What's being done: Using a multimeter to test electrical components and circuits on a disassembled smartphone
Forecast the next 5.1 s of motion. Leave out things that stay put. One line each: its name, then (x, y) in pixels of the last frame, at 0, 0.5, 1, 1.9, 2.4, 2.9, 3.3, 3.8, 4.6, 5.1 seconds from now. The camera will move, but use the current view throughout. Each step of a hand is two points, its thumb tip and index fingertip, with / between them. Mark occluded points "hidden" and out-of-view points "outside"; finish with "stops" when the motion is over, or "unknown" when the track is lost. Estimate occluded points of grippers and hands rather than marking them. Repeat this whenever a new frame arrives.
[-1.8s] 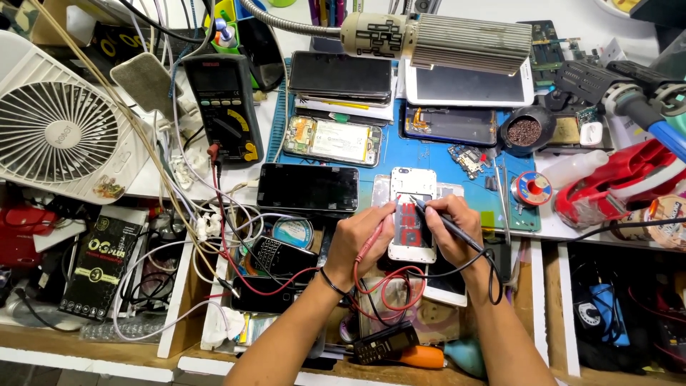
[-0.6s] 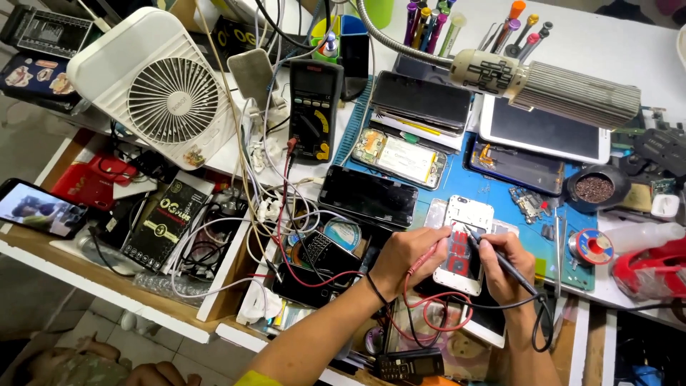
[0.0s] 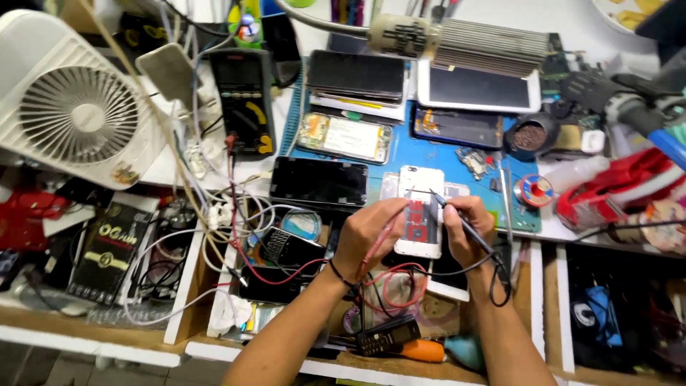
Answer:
right hand: (451, 207)/(449, 204) (446, 210)/(445, 205) (440, 209)/(437, 204) stops

